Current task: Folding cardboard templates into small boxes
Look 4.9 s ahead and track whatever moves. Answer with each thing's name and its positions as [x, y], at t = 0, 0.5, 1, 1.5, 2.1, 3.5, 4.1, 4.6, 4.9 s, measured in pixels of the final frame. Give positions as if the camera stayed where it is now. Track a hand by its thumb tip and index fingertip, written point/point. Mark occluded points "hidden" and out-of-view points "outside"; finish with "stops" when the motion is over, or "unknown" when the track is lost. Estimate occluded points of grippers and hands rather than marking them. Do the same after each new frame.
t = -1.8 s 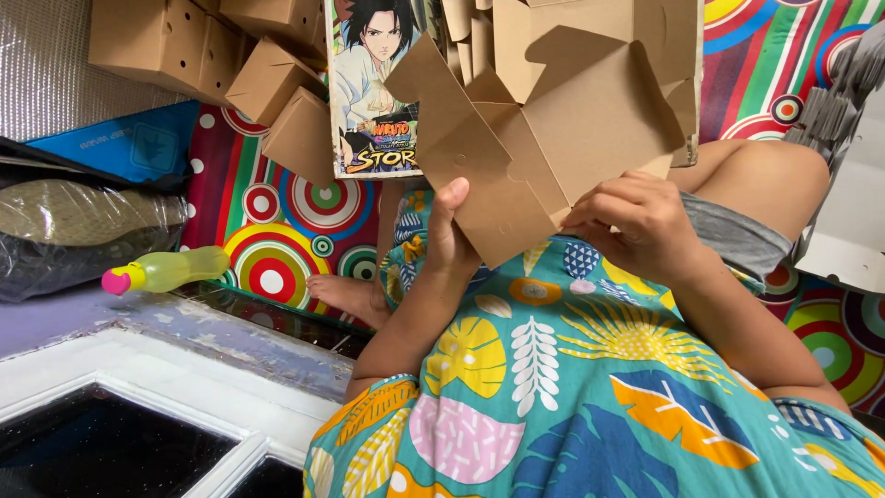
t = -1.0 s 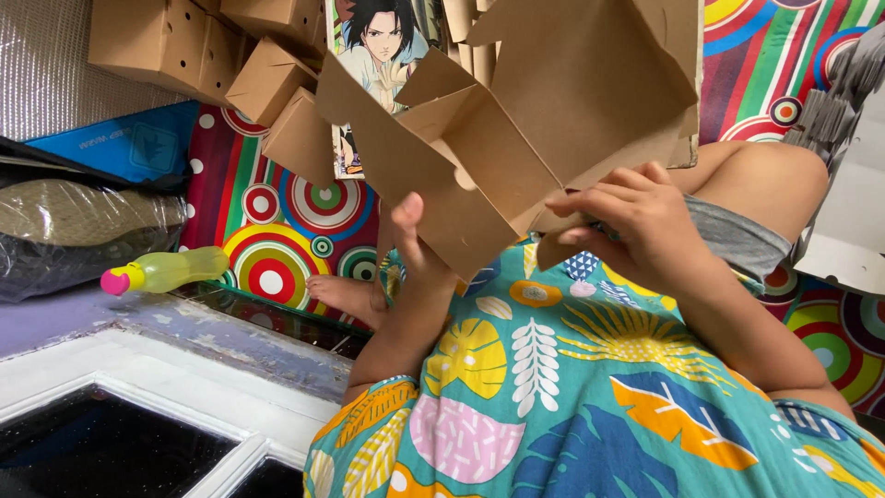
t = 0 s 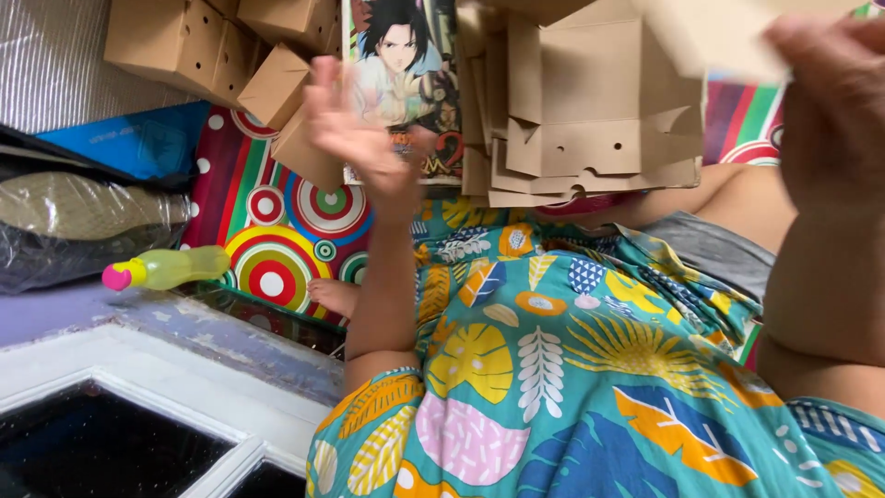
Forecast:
brown cardboard box template: [719, 28] [596, 77] [614, 66] stops
small brown cardboard box: [304, 149] [321, 142] [270, 157] [559, 165] [585, 145] [521, 179] [551, 206] [538, 195] [562, 213]
left hand: [426, 126]/[313, 90] [315, 155]/[296, 157] [272, 179]/[243, 193] [552, 248]/[498, 138] [576, 241]/[513, 170] [504, 227]/[482, 127] [549, 226]/[521, 140] [465, 203]/[465, 118] [562, 301]/[562, 240]
right hand: [800, 42]/[782, 17] [600, 197]/[582, 177] [598, 195]/[595, 157] [540, 236]/[588, 183] [663, 261]/[783, 122] [620, 234]/[649, 143] [586, 226]/[606, 218] [668, 258]/[645, 232] [632, 186]/[663, 134]

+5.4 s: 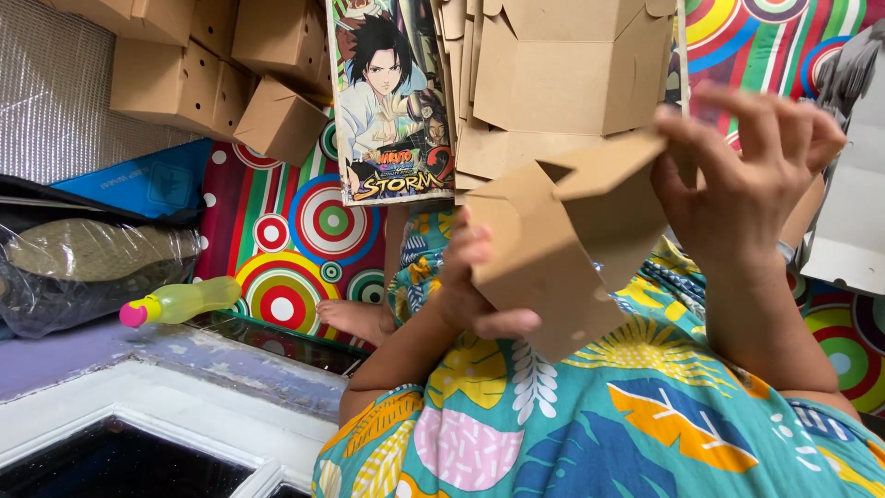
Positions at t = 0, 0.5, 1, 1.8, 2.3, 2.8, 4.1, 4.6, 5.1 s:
small brown cardboard box: [560, 249] [537, 213] [532, 209] [520, 226] [547, 259] [530, 268] [557, 63] [571, 52] [568, 57]
small brown cardboard box: [282, 120] [282, 120] [282, 120] [282, 120] [282, 120] [282, 120] [272, 108] [289, 137] [528, 170]
left hand: [533, 324]/[482, 255] [533, 258]/[482, 171] [537, 252]/[485, 173] [514, 245]/[477, 185] [513, 238]/[482, 201] [376, 279]/[340, 287] [313, 104]/[257, 80] [310, 155]/[261, 130] [528, 205]/[459, 134]
right hand: [670, 136]/[660, 120] [567, 245]/[577, 239] [562, 238]/[575, 232] [586, 263]/[585, 260] [600, 171]/[599, 174] [572, 188]/[571, 192] [671, 13]/outside [564, 183]/[552, 161] [533, 228]/[512, 181]

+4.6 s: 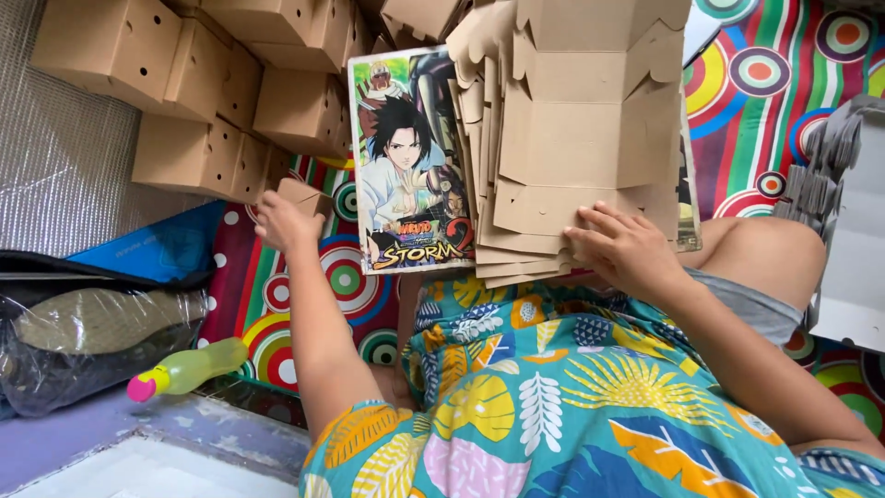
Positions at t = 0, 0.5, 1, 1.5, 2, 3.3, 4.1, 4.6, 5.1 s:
small brown cardboard box: [300, 202] [555, 260] [633, 317] [685, 338] [640, 290] [612, 295] [597, 303] [596, 331] [615, 318]
left hand: [321, 220]/[274, 198] [556, 295]/[486, 227] [614, 355]/[585, 233] [652, 400]/[657, 319] [592, 338]/[531, 271] [580, 310]/[525, 236] [560, 287]/[533, 243] [538, 295]/[553, 293] [584, 328]/[560, 258]
right hand: [578, 255]/[566, 234] [555, 306]/[541, 273] [625, 394]/[696, 279] [714, 431]/[696, 305] [698, 338]/[710, 226] [685, 293]/[643, 284] [620, 305]/[604, 307] [738, 271]/[748, 264] [626, 289]/[644, 284]

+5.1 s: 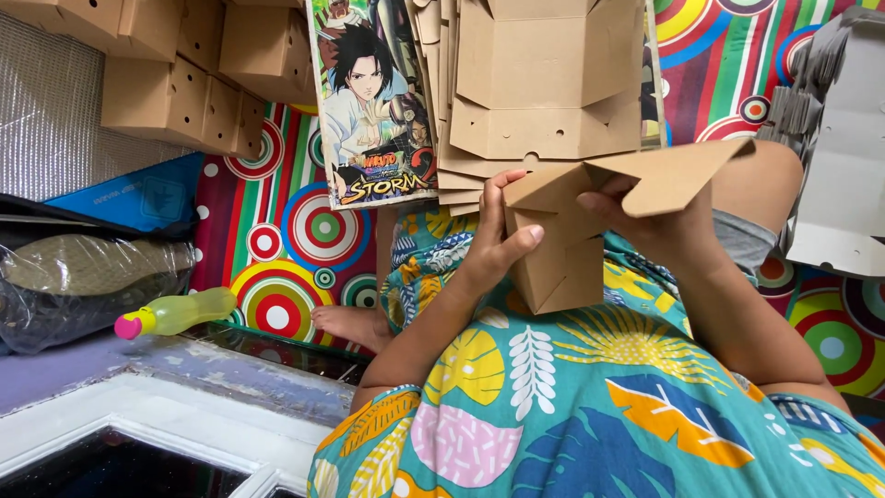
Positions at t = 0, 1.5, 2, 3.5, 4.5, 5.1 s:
small brown cardboard box: [574, 224] [547, 220] [545, 219] [552, 81] [562, 55] [562, 55]
left hand: [542, 233]/[522, 170] [419, 216]/[431, 174] [391, 217]/[419, 176] [399, 75]/[394, 48] outside/[293, 10] [300, 9]/[199, 6]
right hand: [587, 197]/[606, 193] [574, 176]/[577, 178] [609, 154]/[613, 144] [580, 193]/[551, 148] [549, 183]/[551, 137] [550, 188]/[551, 141]

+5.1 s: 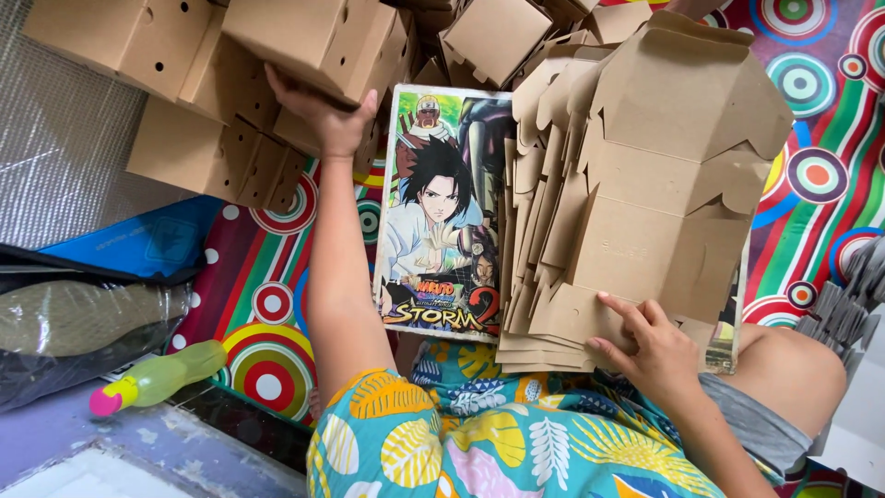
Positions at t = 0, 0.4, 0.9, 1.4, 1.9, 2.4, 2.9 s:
small brown cardboard box: [366, 69] [402, 242] [417, 416] [585, 446] [605, 430] [615, 452] [649, 471]
small brown cardboard box: [304, 35] [344, 178] [450, 376] stops
left hand: [374, 89]/[269, 69] [402, 285]/[300, 230] [421, 464]/[375, 362] outside/[547, 376] outside/[570, 395] [532, 486]/[541, 381] outside
right hand: [595, 344]/[604, 295] [592, 340]/[598, 297] [585, 422]/[586, 362] outside/[628, 380] [673, 440]/[723, 417] [725, 419]/[744, 416] [675, 464]/[692, 455]

